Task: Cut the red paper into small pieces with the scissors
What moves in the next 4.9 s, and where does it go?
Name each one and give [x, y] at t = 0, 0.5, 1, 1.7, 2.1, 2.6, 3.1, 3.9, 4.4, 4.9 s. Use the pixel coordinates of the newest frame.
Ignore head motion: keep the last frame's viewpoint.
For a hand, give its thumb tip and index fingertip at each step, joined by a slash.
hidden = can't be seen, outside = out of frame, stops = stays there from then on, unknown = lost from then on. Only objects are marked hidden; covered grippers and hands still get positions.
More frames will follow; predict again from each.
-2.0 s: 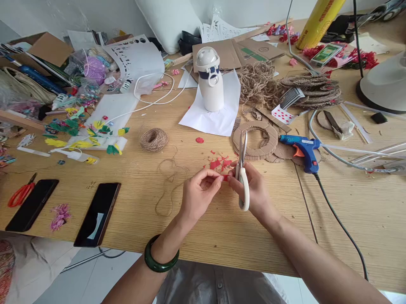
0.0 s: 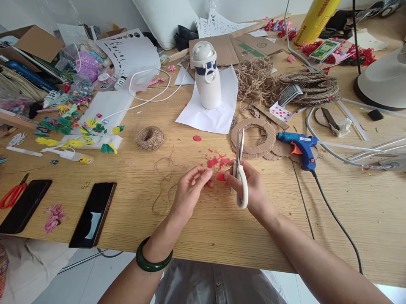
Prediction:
white-handled scissors: [240, 169] [240, 168] [231, 179] [226, 181] [226, 181] [226, 181] [226, 182] [225, 183] [225, 183] [241, 168]
small red paper piece: [220, 177] [222, 176] [211, 157] [210, 160] [210, 160] [209, 159] [208, 159] [207, 159] [207, 158] [222, 171]
left hand: [212, 172]/[213, 175] [223, 176]/[223, 176] [211, 155]/[210, 157] [211, 160]/[210, 163] [211, 161]/[211, 164] [210, 160]/[211, 162] [210, 159]/[209, 161] [207, 158]/[208, 161] [206, 156]/[206, 159] [226, 173]/[224, 176]
right hand: [222, 173]/[229, 168] [221, 172]/[228, 166] [212, 186]/[218, 177] [208, 188]/[217, 185] [209, 188]/[218, 186] [208, 189]/[218, 187] [208, 191]/[217, 186] [207, 190]/[216, 187] [208, 190]/[217, 188] [222, 171]/[228, 165]

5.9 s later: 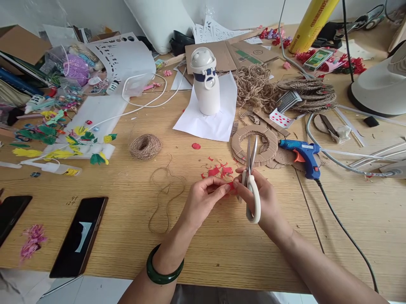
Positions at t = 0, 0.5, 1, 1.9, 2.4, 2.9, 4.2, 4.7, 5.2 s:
white-handled scissors: [251, 179] [234, 191] [228, 198] stops
small red paper piece: [231, 187] [211, 170] [208, 169] [214, 172] [215, 173] [215, 173] [213, 172] stops
left hand: [231, 185]/[231, 187] [208, 169]/[207, 171] [206, 169]/[206, 172] [212, 174]/[213, 176] [213, 174]/[215, 176] [214, 175]/[214, 179] [209, 171]/[210, 174] [206, 170]/[207, 172] [208, 169]/[213, 172]
right hand: [233, 180]/[236, 173] [221, 194]/[224, 194] [213, 200]/[221, 203] [212, 201]/[219, 206] [212, 201]/[219, 206] [211, 202]/[217, 204] [211, 202]/[222, 205] [210, 205]/[221, 204] [212, 202]/[218, 203]

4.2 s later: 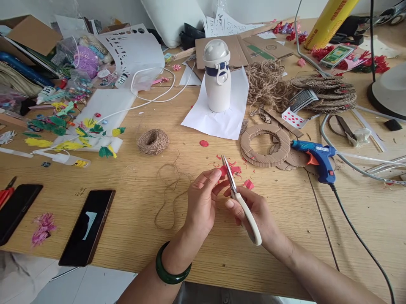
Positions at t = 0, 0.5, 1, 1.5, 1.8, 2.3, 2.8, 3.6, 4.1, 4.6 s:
left hand: [220, 170]/[220, 173] [216, 169]/[217, 171] [218, 167]/[223, 171] [220, 170]/[220, 173] [222, 171]/[222, 174] [222, 170]/[222, 175] [220, 170]/[220, 173] [224, 172]/[225, 176] [224, 171]/[224, 176] [228, 174]/[226, 178]

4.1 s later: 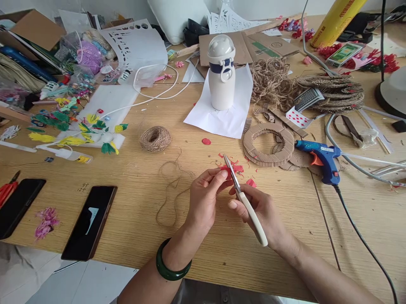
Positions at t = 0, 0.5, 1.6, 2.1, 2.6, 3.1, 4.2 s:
white-handled scissors: [242, 197] [244, 198] [242, 197] [241, 199] [247, 193] [263, 184] [246, 198]
small red paper piece: [226, 171] [228, 172] [226, 171] [225, 171] [229, 174] [243, 192] [229, 172]
left hand: [227, 169]/[227, 175] [231, 173]/[229, 177] [227, 171]/[226, 175] [224, 168]/[224, 173] [228, 170]/[227, 172] [246, 189]/[245, 191] [229, 170]/[229, 174]
right hand: [224, 204]/[232, 201] [225, 207]/[230, 199] [224, 204]/[230, 200] [222, 205]/[231, 203] [232, 194]/[235, 197] [244, 184]/[245, 176] [226, 208]/[232, 197]

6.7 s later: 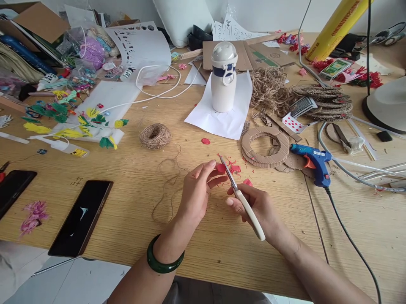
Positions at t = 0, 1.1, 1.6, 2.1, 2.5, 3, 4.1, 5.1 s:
white-handled scissors: [239, 195] [241, 193] [260, 182] [255, 183] [243, 193] [242, 193] [247, 188] [245, 193]
small red paper piece: [221, 168] [223, 167] [242, 184] [236, 177] [228, 172] [228, 172] [229, 175] [227, 172]
left hand: [217, 161]/[220, 166] [222, 165]/[223, 167] [242, 183]/[244, 185] [236, 176]/[235, 178] [229, 170]/[227, 174] stops
right hand: [221, 201]/[230, 201] [224, 198]/[231, 196] [242, 182]/[245, 175] [235, 184]/[239, 181] [225, 202]/[230, 194] [224, 200]/[231, 197] [230, 192]/[234, 186] [226, 199]/[230, 191]

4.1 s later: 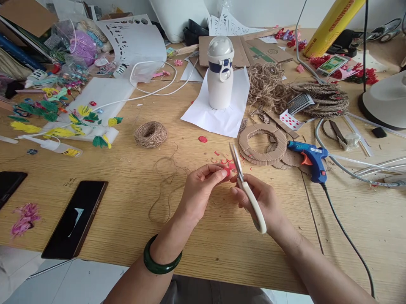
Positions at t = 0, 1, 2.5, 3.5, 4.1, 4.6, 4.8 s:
white-handled scissors: [245, 186] [242, 190] [249, 182] [246, 186] [239, 192] stops
right hand: [227, 190]/[231, 184] [223, 198]/[228, 189] [230, 187]/[234, 180] [229, 189]/[233, 184] [220, 198]/[226, 190] stops

